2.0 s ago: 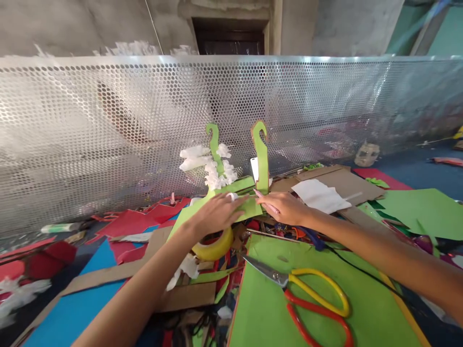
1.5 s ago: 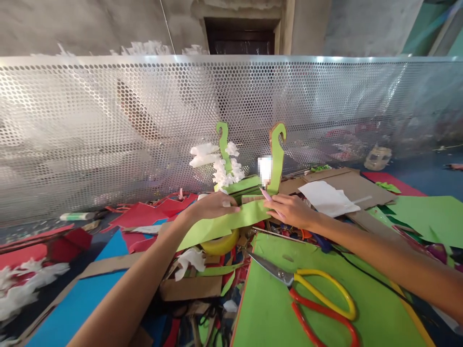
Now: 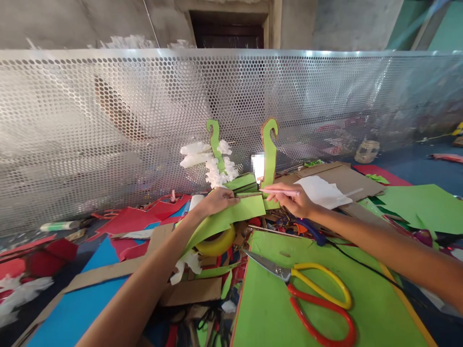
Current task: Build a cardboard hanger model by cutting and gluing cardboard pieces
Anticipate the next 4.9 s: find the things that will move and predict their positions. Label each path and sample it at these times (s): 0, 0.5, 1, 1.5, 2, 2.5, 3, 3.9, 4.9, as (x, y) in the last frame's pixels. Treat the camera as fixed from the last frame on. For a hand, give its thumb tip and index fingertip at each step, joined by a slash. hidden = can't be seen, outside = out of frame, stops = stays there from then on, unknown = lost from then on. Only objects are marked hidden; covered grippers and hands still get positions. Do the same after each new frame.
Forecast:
light green paper sheet with cut edges: (218, 220) (218, 221) (218, 221) (217, 222) (221, 220) (218, 223) (217, 224) (218, 222) (238, 238)
green cardboard hook model with box base: (268, 167) (267, 167) (268, 167) (269, 168) (263, 168) (263, 171) (266, 169) (268, 169) (285, 160)
pink pen: (281, 192) (258, 196) (258, 198) (259, 197) (275, 181) (267, 181) (271, 178) hidden (279, 156)
left hand: (242, 200)/(228, 205) (242, 200)/(228, 203) (239, 199)/(238, 196) (239, 199)/(239, 199) (238, 202)/(241, 201) (240, 202)/(251, 196) (244, 201)/(256, 198) (246, 202)/(253, 199) (263, 195)/(271, 185)
right hand: (276, 195)/(264, 190) (251, 198)/(242, 193) (251, 200)/(242, 194) (252, 200)/(241, 194) (275, 191)/(266, 188) (272, 191)/(262, 195) (273, 188)/(267, 191) (260, 195)/(261, 182) (281, 180)/(279, 172)

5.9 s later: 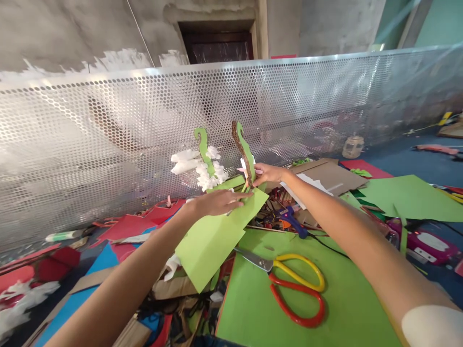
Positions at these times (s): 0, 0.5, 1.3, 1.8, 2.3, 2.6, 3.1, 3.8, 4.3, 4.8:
light green paper sheet with cut edges: (216, 239) (230, 248) (232, 260) (248, 266) (251, 266) (251, 266) (256, 265) stops
green cardboard hook model with box base: (249, 168) (244, 166) (245, 170) (244, 170) (239, 170) (240, 170) (239, 172) stops
pink pen: (253, 171) hidden hidden hidden hidden hidden (264, 186) (260, 195) stops
left hand: (243, 205)/(252, 195) (247, 200)/(249, 192) (230, 197)/(231, 188) (238, 212)/(250, 201) stops
right hand: (254, 188)/(246, 180) (249, 190)/(247, 175) (249, 191)/(245, 176) (248, 191)/(244, 180) (243, 192)/(238, 181) (247, 188)/(243, 176) (259, 202)/(256, 198) (252, 203)/(252, 205) stops

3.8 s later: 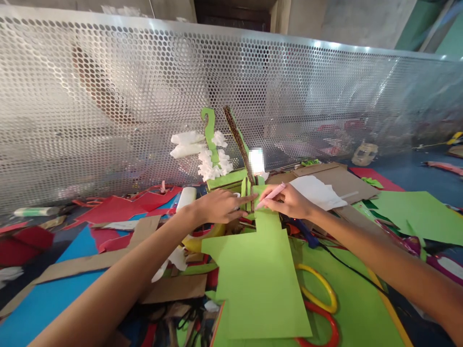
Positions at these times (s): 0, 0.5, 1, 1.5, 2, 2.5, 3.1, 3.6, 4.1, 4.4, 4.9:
light green paper sheet with cut edges: (258, 275) (259, 276) (259, 275) (258, 275) (257, 275) (255, 275) (256, 302) outside outside outside outside
green cardboard hook model with box base: (247, 165) (246, 165) (246, 165) (246, 164) (245, 164) (243, 163) (243, 174) stops
pink pen: (272, 195) (273, 196) (273, 196) (273, 198) (275, 197) (277, 184) (286, 184) (268, 239) (290, 272) (299, 265) (299, 246)
scissors with red and yellow handles: (313, 301) (313, 301) (313, 301) (313, 301) (313, 301) (313, 301) (313, 301) (313, 301) (315, 322) (319, 305) (335, 289)
left hand: (244, 213)/(254, 195) (245, 213)/(254, 195) (245, 213)/(254, 195) (244, 213)/(255, 193) (244, 212)/(255, 195) (244, 213)/(254, 194) (224, 197)/(228, 186) (239, 264)/(243, 252) (239, 291)/(247, 273) (240, 291)/(248, 274) (247, 280)/(254, 254)
right hand: (263, 203)/(260, 204) (264, 204)/(262, 206) (265, 204)/(263, 206) (266, 205)/(264, 206) (267, 204)/(266, 207) (269, 188)/(265, 183) (275, 200)/(273, 188) (262, 253)/(259, 244) (286, 295)/(282, 277) (306, 292)/(299, 277) (286, 257)/(279, 254)

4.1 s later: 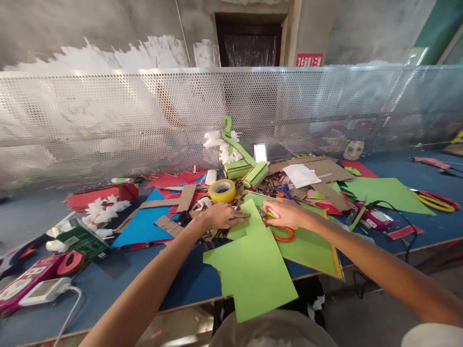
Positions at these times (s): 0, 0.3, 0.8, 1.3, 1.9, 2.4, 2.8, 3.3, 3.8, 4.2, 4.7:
light green paper sheet with cut edges: (253, 265) (255, 266) (260, 257) (262, 262) stops
pink pen: (272, 211) (278, 208) (275, 193) (263, 197) (260, 197) (260, 197) (260, 197) (261, 196) (262, 199) stops
scissors with red and yellow handles: (278, 223) (282, 218) (297, 218) stops
left hand: (242, 220)/(248, 216) (243, 219)/(248, 216) (247, 216)/(253, 207) (243, 217)/(247, 210) stops
right hand: (268, 222)/(267, 214) (280, 221)/(277, 214) (268, 198)/(265, 198) (256, 199)/(251, 199) (254, 199)/(253, 201) (254, 199)/(253, 203) (254, 200)/(254, 203) (255, 200)/(255, 205) (256, 203)/(254, 205) (256, 204)/(255, 207) (256, 206)/(256, 210)

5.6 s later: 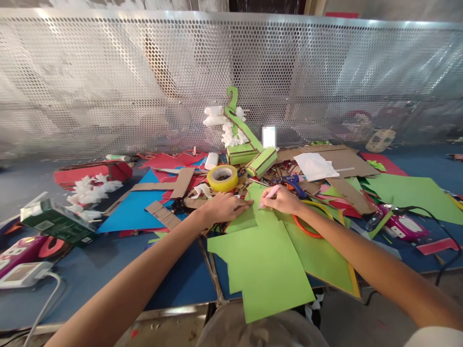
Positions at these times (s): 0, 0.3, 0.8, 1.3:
light green paper sheet with cut edges: (264, 260) (264, 260) (257, 256) (255, 249)
left hand: (245, 206)/(251, 202) (244, 207)/(250, 201) (251, 196)/(245, 192) (250, 192)/(243, 193)
right hand: (262, 202)/(261, 206) (263, 194)/(256, 193) (260, 205)/(265, 208) (278, 198)/(265, 194)

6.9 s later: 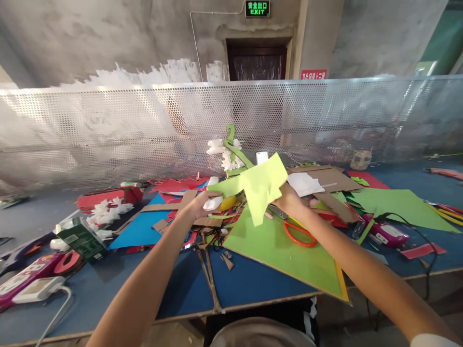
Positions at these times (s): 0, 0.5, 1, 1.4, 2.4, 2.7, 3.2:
light green paper sheet with cut edges: (259, 183) (253, 181) (237, 169) (246, 182) (236, 175) (239, 177) (241, 178)
scissors with red and yellow handles: (292, 226) (292, 226) (292, 226) (292, 222) (254, 207) stops
right hand: (273, 177)/(267, 183) (266, 191)/(265, 186) (275, 185)/(274, 178) (291, 228)/(290, 219) (248, 208)/(256, 212) (246, 205)/(254, 210) (248, 203)/(253, 209)

